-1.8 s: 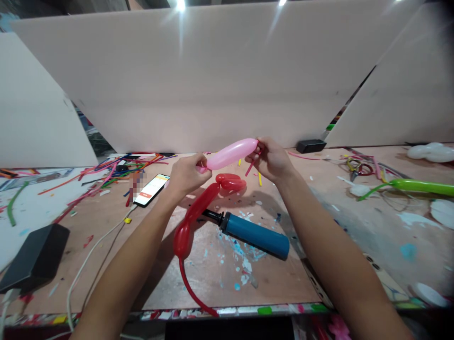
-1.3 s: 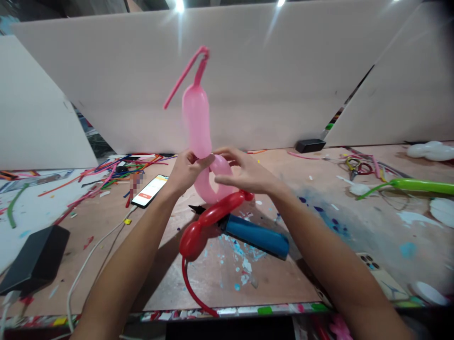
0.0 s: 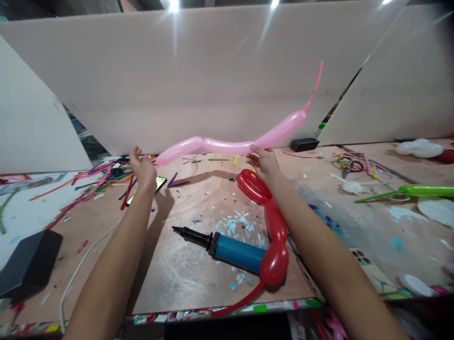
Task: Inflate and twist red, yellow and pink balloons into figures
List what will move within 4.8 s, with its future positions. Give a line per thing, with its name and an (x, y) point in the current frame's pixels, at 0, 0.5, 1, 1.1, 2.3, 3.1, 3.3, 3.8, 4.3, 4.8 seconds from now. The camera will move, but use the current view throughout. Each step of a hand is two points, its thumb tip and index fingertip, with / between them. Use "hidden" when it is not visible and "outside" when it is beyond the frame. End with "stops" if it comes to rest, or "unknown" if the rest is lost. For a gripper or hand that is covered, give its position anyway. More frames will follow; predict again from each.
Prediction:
pink long balloon: (231, 148) (195, 153) (203, 172) (202, 176) (194, 174) (205, 176) (211, 182) (219, 167) (215, 147) (221, 149)
left hand: (146, 155)/(138, 147) (183, 147)/(168, 138) (153, 146)/(155, 152) (144, 145)/(149, 153) (158, 152)/(136, 145) (213, 183)/(210, 174) (218, 186)/(214, 183) (184, 172)/(188, 162) (200, 165)/(195, 154) (216, 159)/(214, 142)
right hand: (250, 146)/(257, 146) (231, 160)/(233, 158) (269, 133)/(261, 143) (275, 132)/(261, 147) (256, 139)/(260, 142) (247, 135)/(242, 141) (251, 138)/(246, 153) (281, 125)/(275, 139) (218, 160)/(222, 140) (226, 156)/(219, 143)

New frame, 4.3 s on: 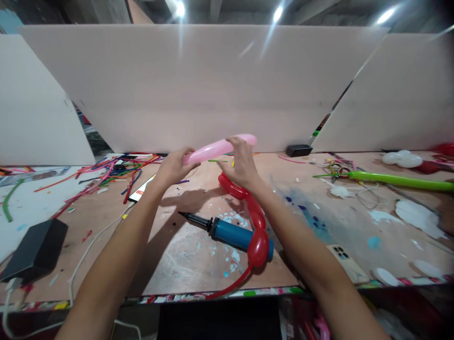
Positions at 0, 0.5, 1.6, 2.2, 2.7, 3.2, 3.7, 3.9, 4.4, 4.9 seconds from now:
pink long balloon: (216, 148) (222, 150) (249, 100) (243, 102) (257, 103) (250, 109) (265, 130) (246, 135) (249, 143) (256, 123)
left hand: (202, 164)/(198, 154) (217, 159)/(216, 144) (217, 148)/(229, 164) unknown
right hand: (219, 161)/(223, 143) (226, 157)/(220, 145) (233, 118)/(229, 122) (237, 126)/(224, 145) (247, 122)/(230, 136) (244, 136)/(232, 157) (248, 135)/(239, 145) (253, 138)/(235, 149) (261, 137)/(243, 152) (243, 136)/(239, 144)

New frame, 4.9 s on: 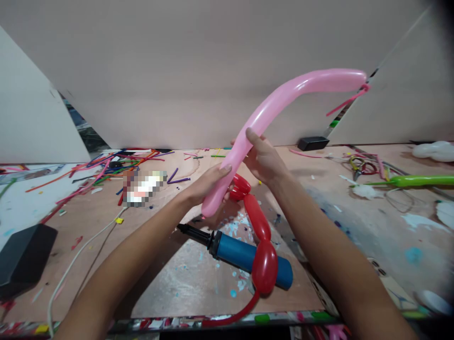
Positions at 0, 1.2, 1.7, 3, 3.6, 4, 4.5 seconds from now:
pink long balloon: (271, 107) (247, 128) (250, 98) (155, 115) (217, 263) (193, 248) (237, 141)
left hand: (235, 167)/(235, 178) (221, 154)/(227, 173) (220, 152)/(222, 174) (189, 147)/(176, 137) (217, 153)/(221, 149) (182, 133)/(187, 138) (180, 137)/(155, 121)
right hand: (254, 125)/(247, 137) (231, 162)/(226, 153) (232, 141)/(233, 138) (222, 159)/(227, 145) (211, 165)/(214, 148) (199, 202)/(201, 181) (220, 157)/(205, 170)

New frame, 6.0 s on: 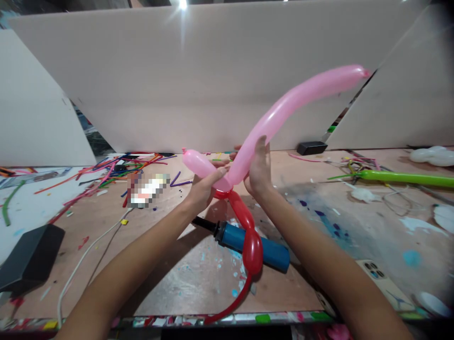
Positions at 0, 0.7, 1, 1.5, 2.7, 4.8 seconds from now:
pink long balloon: (265, 129) (240, 126) (236, 133) (248, 116) (250, 150) (184, 163)
left hand: (227, 170)/(225, 165) (239, 181)/(236, 173) (240, 180)/(236, 172) (235, 179)/(234, 167) (187, 156)/(180, 154) (183, 166)/(186, 156)
right hand: (261, 135)/(241, 139) (241, 145)/(235, 164) (241, 147)/(236, 168) (243, 144)/(232, 160) (268, 141)/(265, 149) unknown

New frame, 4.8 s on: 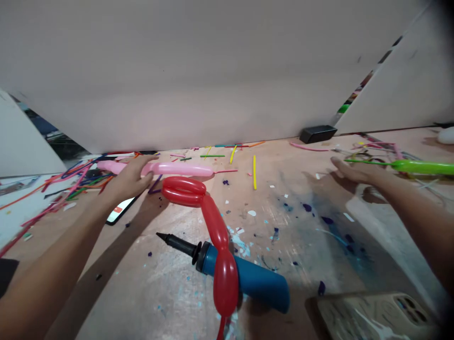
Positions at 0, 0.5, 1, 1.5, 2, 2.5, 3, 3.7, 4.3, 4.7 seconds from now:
pink long balloon: (157, 168) (150, 182) (137, 182) (135, 184) (134, 183) (134, 183) (135, 183) (137, 183) (143, 174) (142, 172)
red and yellow scissors: hidden (286, 174) (275, 175) (220, 174) (209, 184) (213, 183) (209, 190) (209, 189) (213, 185) (245, 173)
left hand: (155, 173)/(160, 159) (209, 181)/(206, 179) (199, 166)/(198, 174) (182, 154)/(182, 163) (179, 153)/(180, 164) (181, 156)/(180, 166) (182, 157)/(182, 167) (184, 159)/(184, 169) (177, 152)/(178, 163) (175, 150)/(175, 162)

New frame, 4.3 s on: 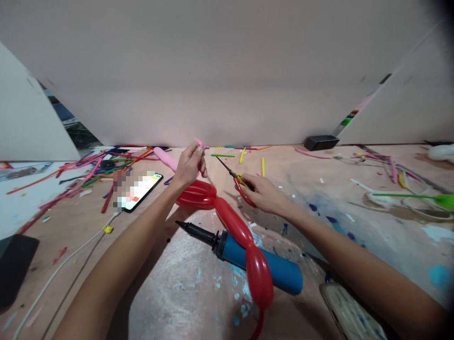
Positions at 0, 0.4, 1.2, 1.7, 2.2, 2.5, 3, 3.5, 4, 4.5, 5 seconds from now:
pink long balloon: (172, 163) (170, 161) (219, 181) (233, 180) (234, 174) (226, 166) (225, 169) (222, 170) (223, 173) (226, 180) (224, 183)
red and yellow scissors: (236, 178) (258, 171) (307, 178) stops
left hand: (204, 145)/(203, 156) (203, 143)/(199, 155) (181, 121)/(191, 132) (212, 165)/(223, 159) (218, 180)/(209, 180) (209, 156)/(194, 169) unknown
right hand: (238, 185)/(241, 190) (260, 176)/(263, 179) (221, 192)/(221, 156) (227, 187)/(230, 176) (232, 178)/(235, 169) (235, 177)/(237, 162) (236, 178)/(235, 162) (235, 175)/(244, 185) (234, 178)/(245, 188) (230, 183)/(233, 189) (232, 184)/(234, 190)

